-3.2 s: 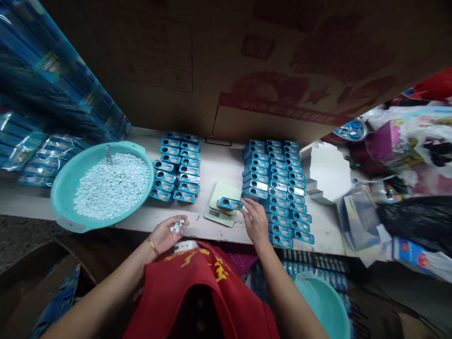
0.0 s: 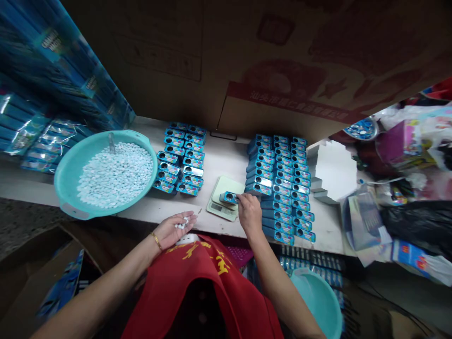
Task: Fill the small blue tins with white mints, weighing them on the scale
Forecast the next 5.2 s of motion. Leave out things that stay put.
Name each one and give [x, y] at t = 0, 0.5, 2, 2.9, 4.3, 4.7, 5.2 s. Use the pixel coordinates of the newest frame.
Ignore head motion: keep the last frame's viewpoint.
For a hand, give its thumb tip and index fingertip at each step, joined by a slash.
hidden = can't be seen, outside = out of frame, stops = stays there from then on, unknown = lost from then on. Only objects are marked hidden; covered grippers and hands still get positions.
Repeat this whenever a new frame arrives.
small blue tin: [232, 198] [234, 199] [159, 194] stops
small blue tin: [261, 188] [261, 188] [261, 188] [231, 194] stops
handful of white mints: [182, 223] [180, 222] [166, 217] hidden [195, 230] [197, 227] [192, 224]
left hand: [186, 223]/[192, 212] [185, 220]/[190, 210] [170, 212]/[172, 207] [162, 201]/[163, 207] [195, 213]/[201, 217] [200, 215]/[206, 218] [194, 213]/[201, 216]
right hand: [240, 201]/[235, 195] [247, 202]/[244, 194] [204, 204]/[200, 195] [238, 200]/[232, 198] [198, 231]/[193, 228] [206, 223]/[199, 221] [234, 193]/[231, 191]

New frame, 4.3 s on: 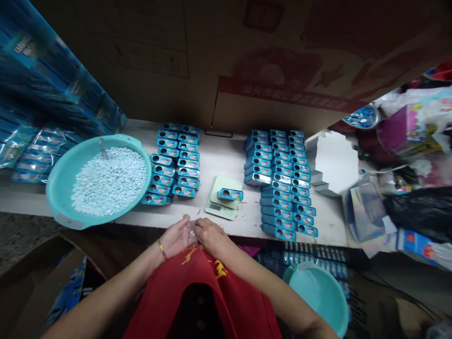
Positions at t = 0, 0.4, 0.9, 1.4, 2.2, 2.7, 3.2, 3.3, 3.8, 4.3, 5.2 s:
handful of white mints: hidden hidden hidden hidden hidden hidden hidden hidden [92, 192] [133, 197] [206, 206]
left hand: [192, 216]/[198, 220] [197, 218]/[203, 221] [192, 216]/[199, 218] [192, 218]/[198, 219] [190, 212]/[203, 215] [187, 212]/[200, 214] [131, 194]/[120, 184] [137, 194]/[126, 182] [96, 185]/[98, 184] unknown
right hand: [196, 234]/[191, 232] [203, 227]/[196, 224] [231, 194]/[228, 192] [245, 209]/[244, 205] [197, 233]/[189, 226] [208, 223]/[203, 223] [237, 197]/[233, 195] [240, 204]/[237, 200] [239, 220]/[235, 216] [197, 229]/[191, 223] [226, 200]/[223, 197]

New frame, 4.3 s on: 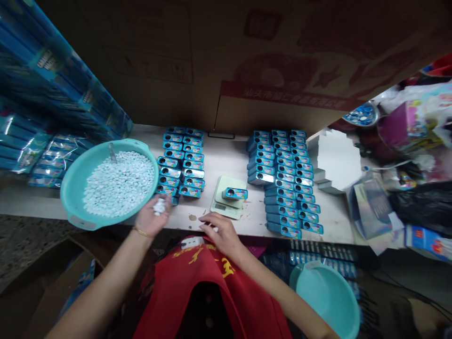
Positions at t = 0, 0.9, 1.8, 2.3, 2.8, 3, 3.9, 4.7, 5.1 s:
small blue tin: [235, 193] [235, 193] [235, 193] [235, 193] [190, 204] [185, 201] stops
small blue tin: [264, 177] [264, 177] [264, 177] [264, 177] [264, 177] [264, 177] [232, 191] stops
handful of white mints: [142, 197] [212, 204] [190, 223] [198, 221] [176, 224] [181, 218] [200, 218] [198, 235] [202, 234]
right hand: [205, 226]/[199, 220] [232, 198]/[228, 195] [253, 206]/[251, 203] [225, 210]/[222, 200] [194, 210]/[191, 200] [197, 204]/[193, 195] [228, 200]/[223, 194] [209, 234]/[204, 234] [213, 232]/[206, 230]

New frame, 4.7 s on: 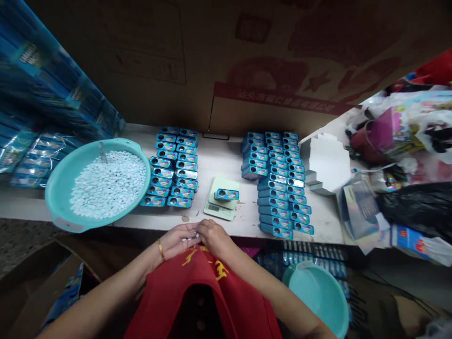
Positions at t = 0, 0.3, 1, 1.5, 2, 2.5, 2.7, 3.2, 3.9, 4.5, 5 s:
small blue tin: [227, 195] [227, 195] [228, 195] [210, 201] [215, 202] [219, 203] [230, 196] stops
handful of white mints: hidden hidden hidden hidden hidden [202, 202] [198, 205] [194, 225] [196, 237] [198, 236] [194, 234]
left hand: [197, 236]/[204, 226] [200, 232]/[206, 225] [127, 183]/[123, 178] [197, 192]/[204, 194] [205, 194]/[210, 196] [205, 192]/[208, 193] [201, 196]/[205, 196] [198, 217]/[204, 215] [202, 227]/[207, 228] [204, 227]/[208, 229] [198, 225]/[205, 227]
right hand: [201, 236]/[196, 236] [205, 234]/[198, 232] [230, 201]/[231, 190] [204, 218]/[191, 209] [207, 219]/[192, 210] [229, 209]/[224, 197] [233, 203]/[236, 193] [217, 227]/[212, 215] [206, 238]/[200, 234] [214, 234]/[210, 232] [229, 197]/[225, 195]

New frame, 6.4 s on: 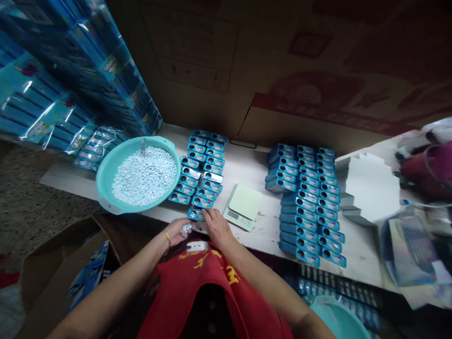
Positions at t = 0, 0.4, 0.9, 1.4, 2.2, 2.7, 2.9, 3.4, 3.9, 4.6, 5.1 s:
small blue tin: [285, 185] [285, 183] [259, 197] [255, 202] stops
handful of white mints: [186, 229] [192, 223] [203, 225] [212, 237] [212, 238] [213, 236] [216, 234] stops
left hand: [192, 221]/[193, 221] [197, 218]/[197, 216] [209, 217]/[212, 219] [221, 231]/[224, 227] [220, 230]/[224, 230] [222, 229]/[224, 230] stops
right hand: [203, 223]/[199, 212] [282, 191]/[282, 184] [268, 205]/[261, 200] [219, 237]/[214, 230] [220, 243]/[215, 238] [222, 240]/[215, 236] [245, 217]/[240, 214] [258, 205]/[254, 201] [267, 210]/[263, 206] [223, 239]/[219, 235] [243, 223]/[241, 211]

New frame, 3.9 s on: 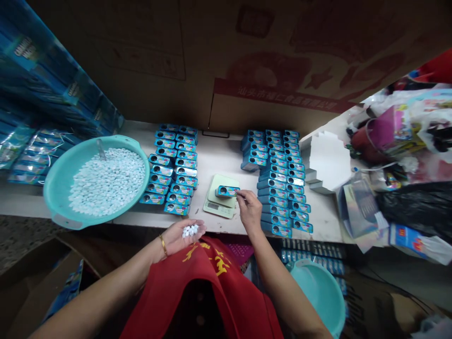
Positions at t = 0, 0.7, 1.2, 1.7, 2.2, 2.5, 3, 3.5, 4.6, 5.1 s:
small blue tin: [228, 191] [228, 191] [228, 191] [214, 145] [205, 139] stops
small blue tin: [256, 161] [256, 161] [256, 161] [256, 161] [253, 157] [250, 162] [227, 187] stops
handful of white mints: [190, 231] [191, 230] [192, 228] [173, 229] [172, 225] [181, 226] [191, 221] [181, 235] [188, 229] [187, 231]
left hand: [196, 221]/[202, 222] [198, 219]/[201, 221] [197, 220]/[202, 221] [179, 219]/[183, 219] [179, 216]/[183, 214] [187, 216]/[190, 216] [194, 213]/[201, 211] [189, 222]/[190, 223] [192, 218]/[200, 218] [194, 217]/[196, 220]
right hand: [239, 196]/[235, 194] [200, 232]/[196, 230] [218, 213]/[214, 202] [219, 148]/[218, 141] [247, 161]/[247, 157] [252, 164]/[250, 165] [208, 208]/[205, 198] [193, 234]/[188, 233] [229, 189]/[224, 186] [195, 232]/[190, 228]

